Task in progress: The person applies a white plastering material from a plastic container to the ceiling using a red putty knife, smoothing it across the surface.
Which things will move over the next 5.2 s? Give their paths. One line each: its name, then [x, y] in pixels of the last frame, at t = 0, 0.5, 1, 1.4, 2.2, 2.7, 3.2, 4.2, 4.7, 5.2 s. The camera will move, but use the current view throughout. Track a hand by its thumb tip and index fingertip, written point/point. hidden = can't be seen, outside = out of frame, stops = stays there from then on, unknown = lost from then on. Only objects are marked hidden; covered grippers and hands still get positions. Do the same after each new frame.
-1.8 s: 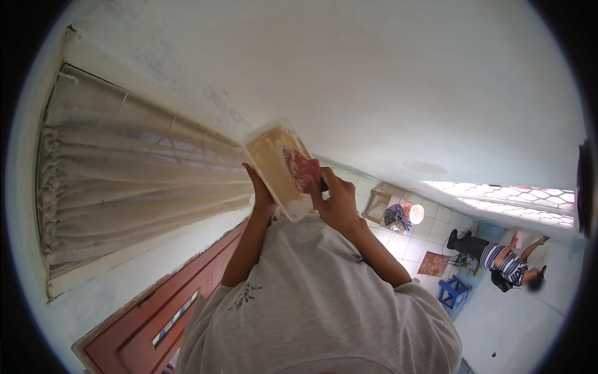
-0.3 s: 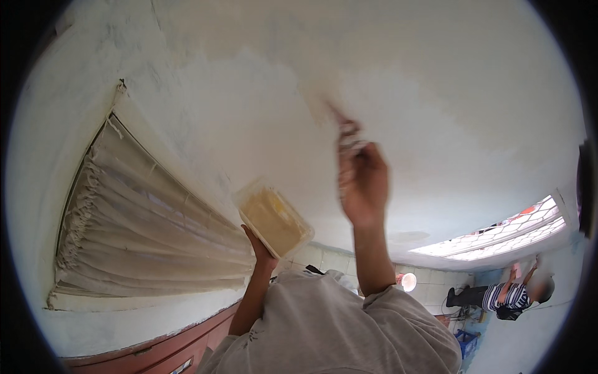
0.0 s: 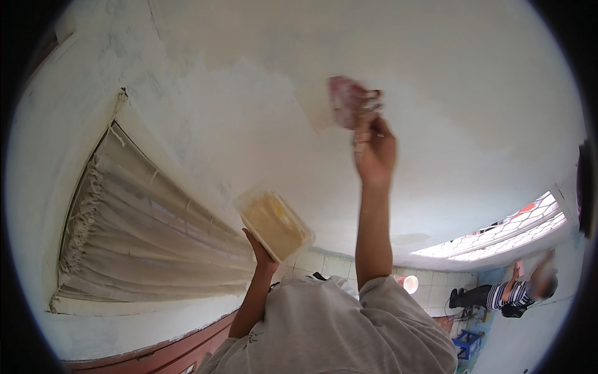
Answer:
red putty knife: [349, 102] [308, 124] [352, 133] [418, 70] [430, 89] [394, 91] [343, 126] [343, 190] [297, 226] [287, 234]
right hand: [379, 117]/[376, 101] [340, 135]/[328, 124] [373, 150]/[362, 138] [445, 96]/[443, 69] [443, 130]/[439, 102] [419, 123]/[422, 107] [373, 138]/[367, 125] [365, 200]/[360, 189] [305, 243]/[304, 224] [299, 249]/[295, 236]

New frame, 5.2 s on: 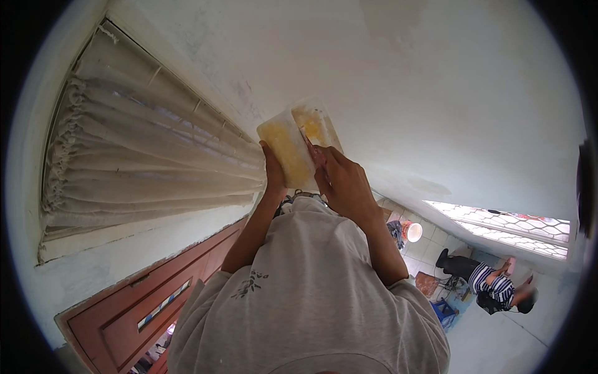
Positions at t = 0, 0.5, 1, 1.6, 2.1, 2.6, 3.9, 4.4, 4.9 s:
clear plastic container of plaster: [297, 143] [300, 144] [307, 145] [310, 144] [309, 150] [310, 172] [311, 184] [266, 187] [281, 184]
red putty knife: [311, 149] [310, 154] [315, 150] [320, 146] [356, 131] [353, 141] [381, 100] [346, 136] [359, 148]
left hand: [260, 144]/[283, 136] [264, 143]/[292, 142] [273, 137]/[301, 135] [277, 136]/[304, 136] [273, 139]/[304, 135] [289, 142]/[317, 150] [291, 155]/[308, 166] [249, 196]/[264, 193] [266, 195]/[278, 191]
right hand: [322, 169]/[320, 153] [317, 174]/[314, 154] [322, 173]/[318, 151] [328, 171]/[329, 149] [360, 156]/[366, 142] [361, 144]/[358, 128] [394, 116]/[396, 109] [350, 140]/[346, 135] [367, 152]/[358, 147]

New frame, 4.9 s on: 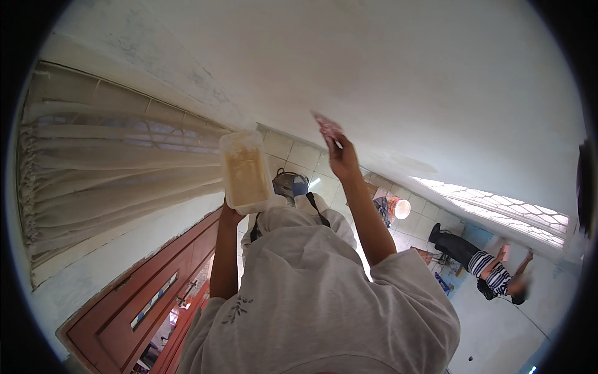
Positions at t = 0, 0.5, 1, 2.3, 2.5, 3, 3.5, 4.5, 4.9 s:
clear plastic container of plaster: [247, 171] [247, 174] [251, 172] [254, 176] [257, 177] [260, 174] [257, 168] [266, 165] [272, 152]
red putty knife: [328, 127] [337, 108] [319, 113] [317, 122] [334, 106] [320, 108] [335, 138] [328, 162] [326, 161]
left hand: [232, 184]/[245, 178] [232, 186]/[245, 180] [236, 183]/[250, 178] [239, 189]/[254, 182] [239, 189]/[255, 182] [241, 185]/[259, 178] [238, 180]/[257, 170] [233, 172]/[256, 153] [237, 164]/[261, 143]
right hand: [337, 132]/[328, 126] [345, 122]/[340, 115] [325, 118]/[321, 115] [326, 124]/[322, 120] [346, 117]/[341, 112] [329, 117]/[324, 114] [346, 141]/[340, 137] [343, 170]/[342, 159] [284, 169]/[285, 155]

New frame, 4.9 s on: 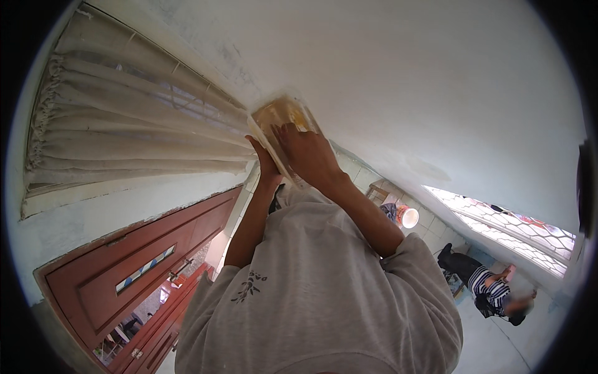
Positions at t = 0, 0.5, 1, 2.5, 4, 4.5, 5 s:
clear plastic container of plaster: [282, 131] [283, 138] [257, 157] [259, 159] [272, 147] [280, 141] [264, 142]
red putty knife: [331, 138] [330, 138] [342, 112] [363, 109] [324, 135] [296, 139] [319, 127]
left hand: [247, 137]/[273, 121] [252, 143]/[276, 127] [233, 167]/[251, 154] [236, 171]/[254, 158] [237, 149]/[263, 136] [247, 136]/[276, 122] [227, 151]/[249, 137]
right hand: [289, 142]/[292, 130] [349, 136]/[342, 126] [350, 114]/[345, 110] [365, 114]/[361, 107] [340, 141]/[337, 134] [299, 140]/[305, 130] [329, 126]/[320, 122]

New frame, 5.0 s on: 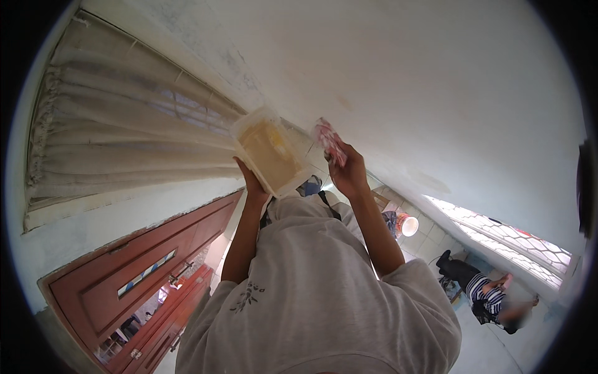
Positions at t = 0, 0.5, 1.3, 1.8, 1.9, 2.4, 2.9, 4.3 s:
clear plastic container of plaster: [271, 152] [230, 164] [228, 160] [227, 152] [232, 151] [250, 128] [250, 130] [231, 134]
red putty knife: [330, 141] [324, 83] [329, 97] [326, 84] [314, 99] [294, 114] [272, 132] [305, 85]
left hand: [233, 160]/[256, 146] [203, 177]/[221, 160] [201, 170]/[221, 155] [200, 161]/[221, 146] [202, 157]/[224, 144] [215, 138]/[242, 125] [216, 135]/[243, 123] [204, 145]/[225, 130]
right hand: [340, 141]/[331, 136] [334, 95]/[331, 88] [333, 103]/[328, 96] [332, 93]/[327, 86] [324, 107]/[319, 100] [245, 143]/[254, 136] [290, 134]/[292, 125] [311, 89]/[308, 85]

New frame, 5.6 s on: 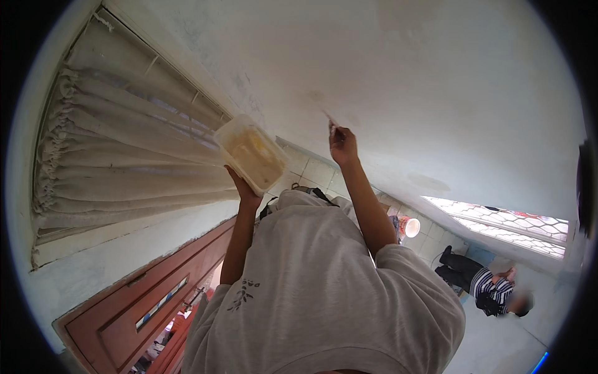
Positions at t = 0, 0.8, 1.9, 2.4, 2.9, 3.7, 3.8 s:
red putty knife: [332, 122] [342, 110] [323, 103] [315, 118] [337, 92] [315, 96] [324, 95]
right hand: [338, 125]/[333, 120] [349, 118]/[341, 110] [332, 107]/[327, 102] [322, 121]/[319, 118] [350, 106]/[344, 98] [325, 106]/[323, 101] [339, 108]/[337, 102]

